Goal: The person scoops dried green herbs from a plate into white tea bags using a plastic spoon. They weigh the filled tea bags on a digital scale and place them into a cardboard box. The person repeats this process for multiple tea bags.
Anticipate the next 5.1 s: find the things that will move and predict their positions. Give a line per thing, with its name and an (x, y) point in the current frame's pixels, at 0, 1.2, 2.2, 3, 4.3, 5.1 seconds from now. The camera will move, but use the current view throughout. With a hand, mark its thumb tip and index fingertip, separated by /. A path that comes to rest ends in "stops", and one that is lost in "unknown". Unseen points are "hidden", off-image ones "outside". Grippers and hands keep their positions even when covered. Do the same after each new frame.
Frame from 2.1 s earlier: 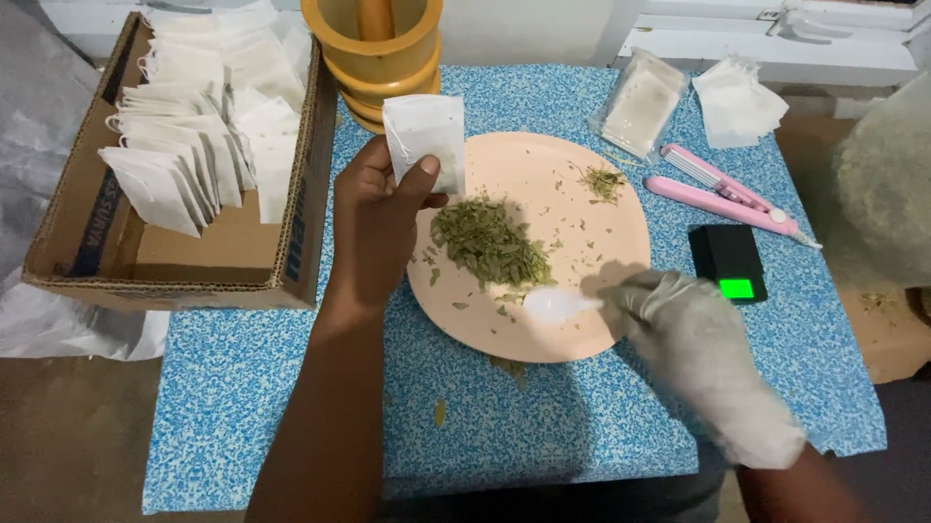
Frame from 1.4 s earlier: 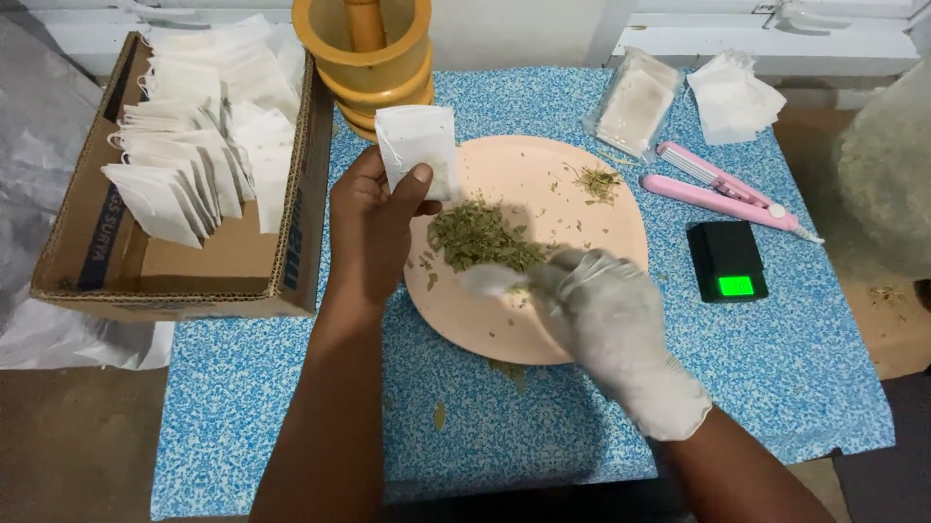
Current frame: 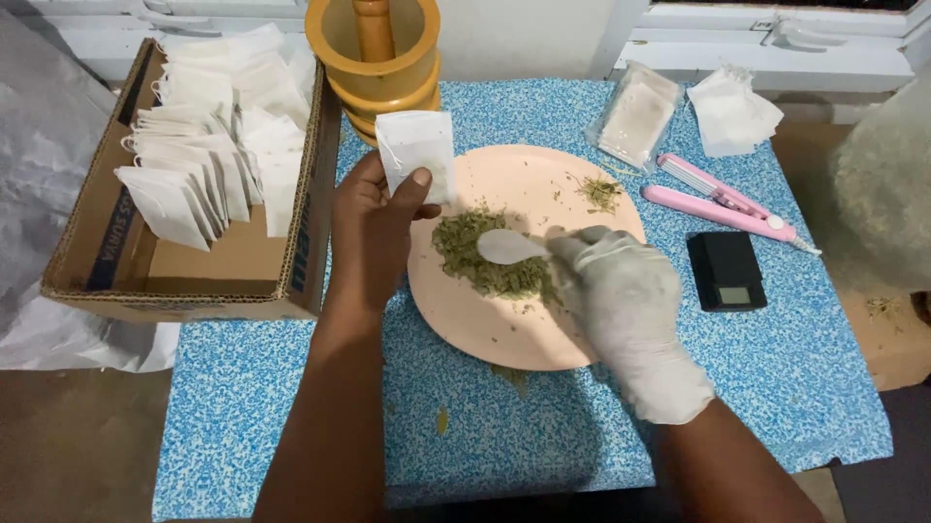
white plastic spoon: (527, 248) (578, 241) (530, 207) (519, 235) (576, 177) (547, 185)
white tea bag with herbs: (416, 155) (445, 169) (433, 176) (438, 178) (505, 231) (502, 221)
pile of dried green herbs: (492, 257) (494, 257) (494, 257) (492, 265) (515, 276) (515, 276)
left hand: (422, 167)/(420, 147) (442, 178)/(447, 165) (423, 177)/(432, 171) (427, 175)/(434, 175) (486, 229)/(456, 246) (498, 225)/(508, 181)
right hand: (571, 271)/(558, 258) (615, 258)/(609, 244) (563, 197)/(552, 194) (544, 232)/(531, 220) (620, 170)/(606, 159) (588, 174)/(565, 159)

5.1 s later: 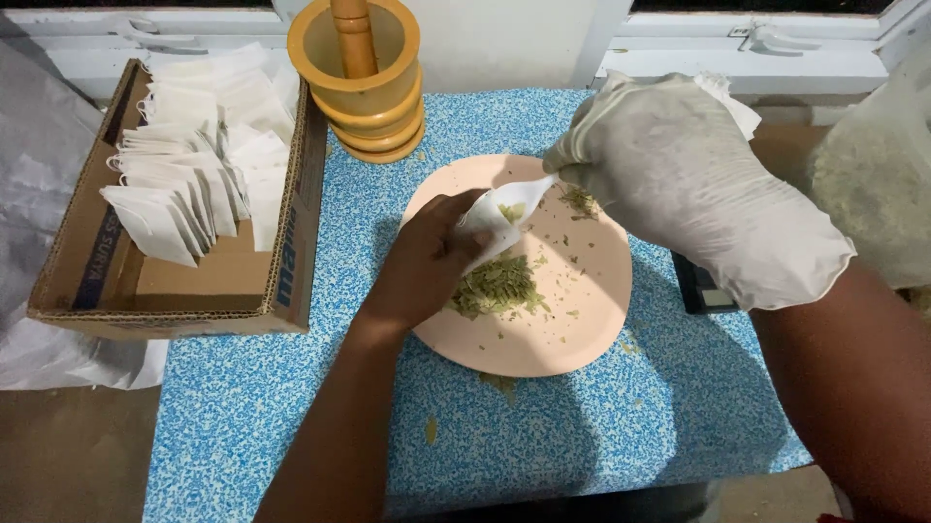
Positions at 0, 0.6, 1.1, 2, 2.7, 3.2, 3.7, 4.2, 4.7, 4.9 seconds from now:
white plastic spoon: (529, 193) (500, 192) (517, 163) (556, 242) (636, 243) (772, 265) stops
white tea bag with herbs: (486, 230) (486, 219) (482, 213) (472, 196) (515, 226) (546, 228) (617, 200) (615, 238) stops
left hand: (482, 235)/(492, 190) (497, 262)/(484, 175) (484, 250)/(487, 215) (474, 221)/(473, 190) (524, 246)/(520, 219) (561, 249)/(558, 229) (629, 227)/(620, 208) (624, 263)/(616, 243) (627, 266)/(617, 248) (625, 269)/(616, 250)
right hand: (569, 183)/(546, 168) (619, 137)/(598, 190) (576, 137)/(558, 121) (560, 255)/(566, 242) (562, 241)/(575, 206) (765, 294)/(756, 276) (763, 303)/(730, 295) (772, 304)/(764, 279) (776, 299)/(774, 275) (775, 301)/(772, 276)

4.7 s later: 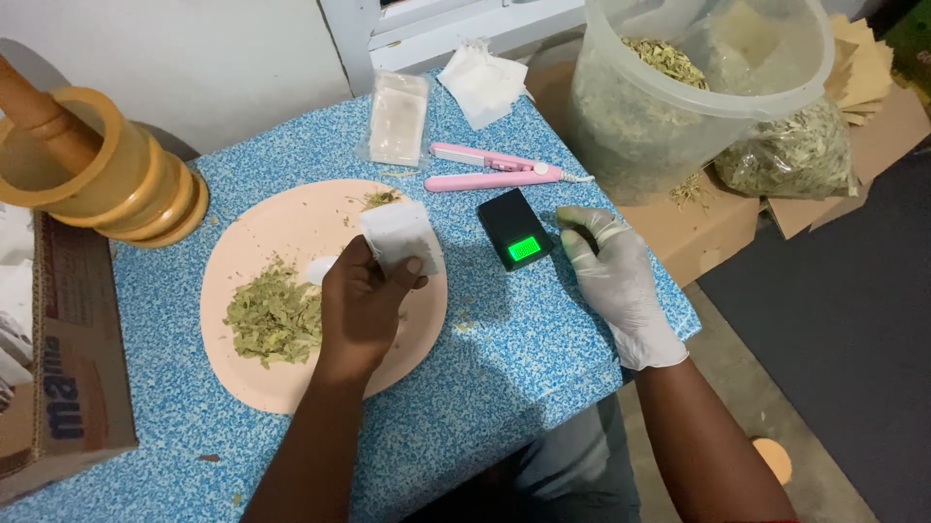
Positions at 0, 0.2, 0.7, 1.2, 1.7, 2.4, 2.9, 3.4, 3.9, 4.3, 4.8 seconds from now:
white tea bag with herbs: (402, 238) (401, 239) (408, 240) (435, 252) (480, 210) (506, 204) stops
left hand: (410, 260)/(403, 244) (409, 263)/(402, 247) (417, 264)/(408, 250) (447, 275)/(438, 254) (447, 281)/(434, 242) (438, 277)/(429, 241) (425, 269)/(416, 235) stops
right hand: (569, 232)/(560, 211) (568, 234)/(559, 213) (573, 226)/(565, 205) (452, 264)/(455, 230) (506, 216)/(504, 185) (525, 204)/(520, 175) (553, 179)/(554, 163) (552, 179)/(553, 164) (552, 182)/(551, 166) (551, 182)/(551, 166) (529, 168)/(531, 144)

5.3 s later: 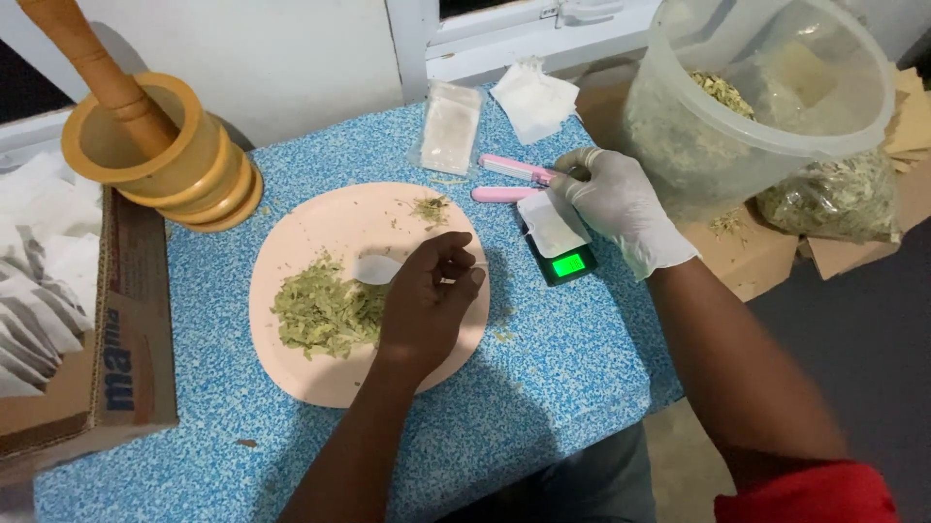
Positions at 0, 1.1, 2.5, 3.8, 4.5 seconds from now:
white tea bag with herbs: (553, 222) (397, 233) outside outside outside
left hand: (472, 272)/(465, 240) (386, 231)/(386, 215) outside outside outside/(15, 420)
right hand: (556, 184)/(557, 173) (422, 213)/(420, 189) (414, 233)/(409, 209) (432, 223)/(428, 198) (428, 223)/(424, 198)

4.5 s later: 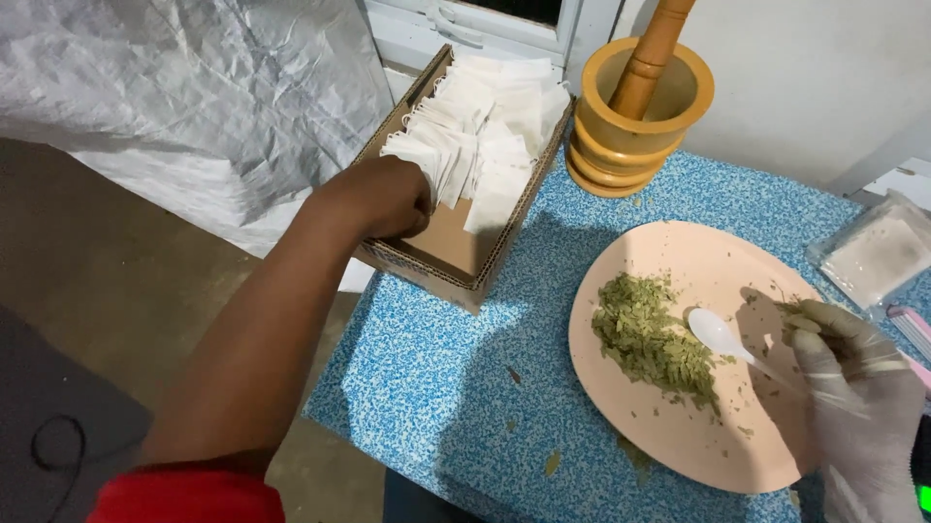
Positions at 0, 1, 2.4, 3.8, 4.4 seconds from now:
white tea bag with herbs: (412, 169) (432, 169) (529, 233) stops
left hand: (400, 223)/(407, 234) (417, 208)/(385, 223) (736, 287)/(739, 262) (711, 275)/(721, 255) (709, 273)/(720, 252)
right hand: (798, 332)/(810, 305) (807, 335)/(802, 310) outside outside outside

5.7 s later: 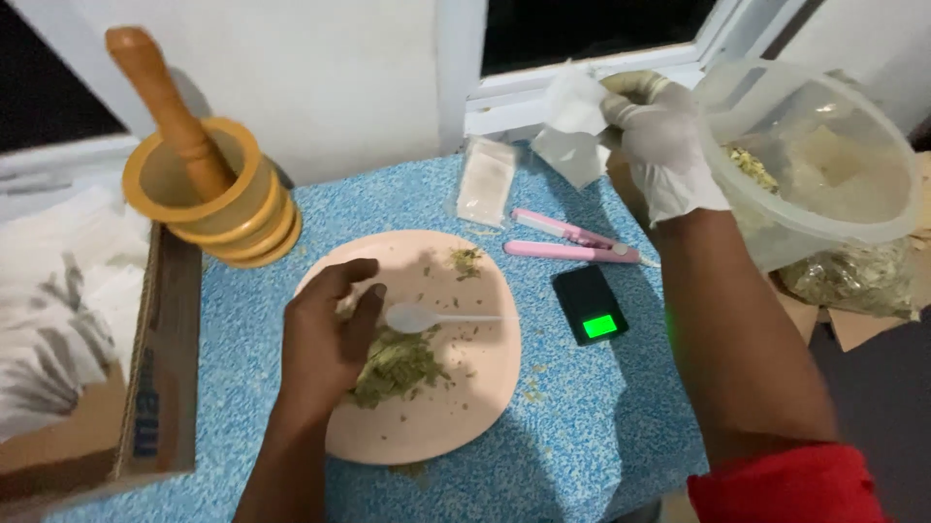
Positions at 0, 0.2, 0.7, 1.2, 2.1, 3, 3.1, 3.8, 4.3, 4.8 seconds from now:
empty white tea bag: (577, 99) (572, 109) (618, 133) (629, 188) (424, 264) (372, 318) (374, 317) (382, 304) (370, 324) (373, 332)
left hand: (375, 290)/(376, 262) (466, 218)/(457, 182) (552, 161)/(553, 143) (552, 137)/(541, 121) (414, 247)/(392, 218) (370, 326)/(347, 277) (373, 331)/(353, 276) (371, 313)/(348, 257) (359, 318)/(340, 282) (356, 318)/(347, 297)
right hand: (608, 99)/(604, 95) (606, 112)/(605, 102) (645, 134)/(655, 119) (656, 195)/(667, 184) (494, 244)/(500, 201) (396, 310)/(399, 283) (398, 310)/(403, 281) (405, 292)/(412, 263) (388, 315)/(393, 285) (391, 308)/(390, 283)

